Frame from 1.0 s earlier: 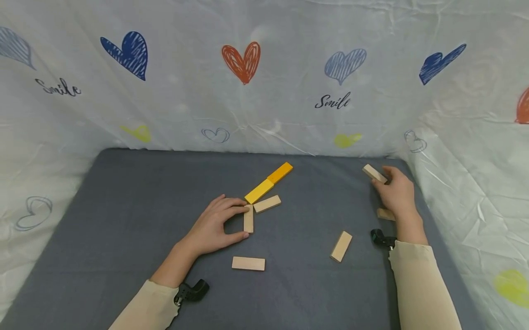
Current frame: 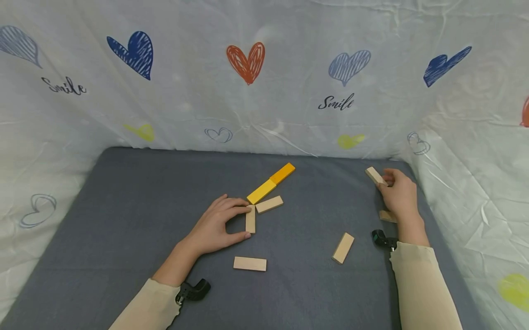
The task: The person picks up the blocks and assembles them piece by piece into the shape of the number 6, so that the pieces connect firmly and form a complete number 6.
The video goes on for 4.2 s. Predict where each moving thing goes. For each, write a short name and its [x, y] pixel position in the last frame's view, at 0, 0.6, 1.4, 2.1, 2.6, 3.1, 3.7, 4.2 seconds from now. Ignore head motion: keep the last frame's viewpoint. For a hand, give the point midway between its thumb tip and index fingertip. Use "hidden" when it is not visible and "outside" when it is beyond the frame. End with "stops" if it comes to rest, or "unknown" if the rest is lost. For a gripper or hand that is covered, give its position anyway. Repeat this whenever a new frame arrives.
plain wooden block: [376, 178] [374, 178] [369, 176] [360, 179] [350, 184] [342, 188] [331, 190] [327, 191]
right hand: [381, 176] [379, 177] [374, 176] [364, 179] [354, 184] [346, 188] [335, 191] [331, 192]

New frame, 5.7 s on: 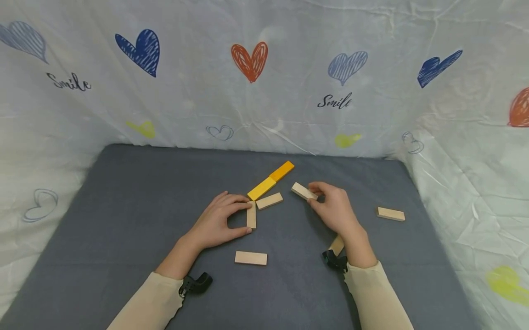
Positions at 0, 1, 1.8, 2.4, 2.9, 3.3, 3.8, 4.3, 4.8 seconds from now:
plain wooden block: [304, 192] [297, 199] stops
right hand: [306, 193] [300, 199] [298, 201] [297, 201] [297, 199] [302, 192] [317, 182] [337, 184] [349, 190]

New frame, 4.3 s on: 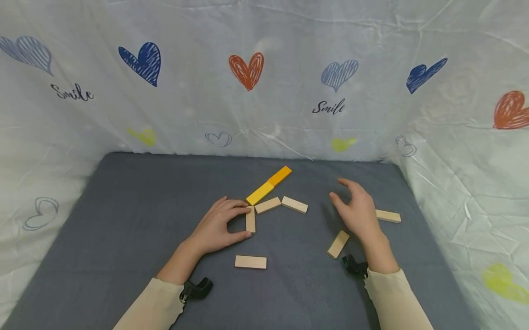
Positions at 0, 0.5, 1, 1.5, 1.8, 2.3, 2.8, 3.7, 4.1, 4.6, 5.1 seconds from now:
plain wooden block: [388, 216] [388, 216] [388, 216] [388, 216] [388, 216] [387, 215] [386, 215] [387, 215] [388, 214] [384, 213] [376, 213]
right hand: [333, 187] [345, 193] [361, 198] [377, 202] [383, 205] [385, 210] [384, 211] [383, 210] [385, 210] [382, 209] [375, 208]

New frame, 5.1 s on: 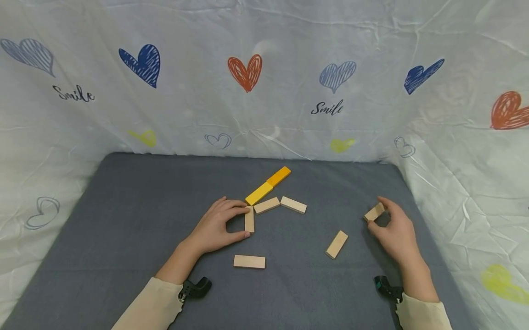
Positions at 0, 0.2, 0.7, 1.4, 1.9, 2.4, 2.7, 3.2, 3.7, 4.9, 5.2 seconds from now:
plain wooden block: [374, 213] [371, 212] [363, 212] [349, 213] [342, 213] [331, 214] [326, 216] [321, 217] [314, 221] [310, 223] [309, 223]
right hand: [373, 209] [370, 209] [362, 209] [349, 210] [341, 212] [330, 213] [325, 215] [318, 217] [312, 220] [307, 222] [306, 222]

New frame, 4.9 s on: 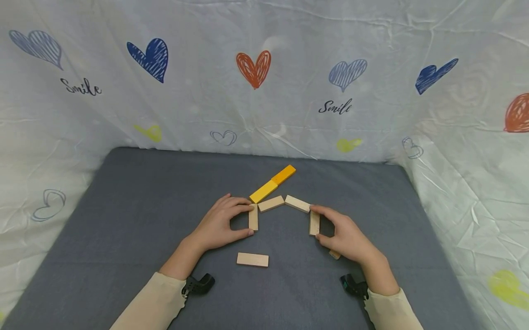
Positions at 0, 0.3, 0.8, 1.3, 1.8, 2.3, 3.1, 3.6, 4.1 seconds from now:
right hand: [311, 222] [311, 222] [311, 223] [309, 224] [313, 224] [320, 228] [334, 240] stops

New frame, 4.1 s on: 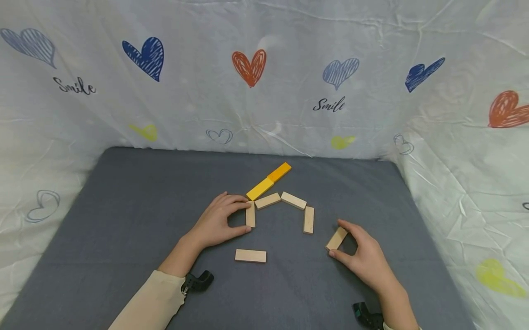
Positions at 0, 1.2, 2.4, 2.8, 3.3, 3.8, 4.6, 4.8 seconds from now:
plain wooden block: [337, 238] [322, 243] [303, 246] [300, 246] [298, 244] [296, 243] stops
right hand: [332, 237] [319, 238] [300, 243] [297, 244] [294, 243] [291, 242] stops

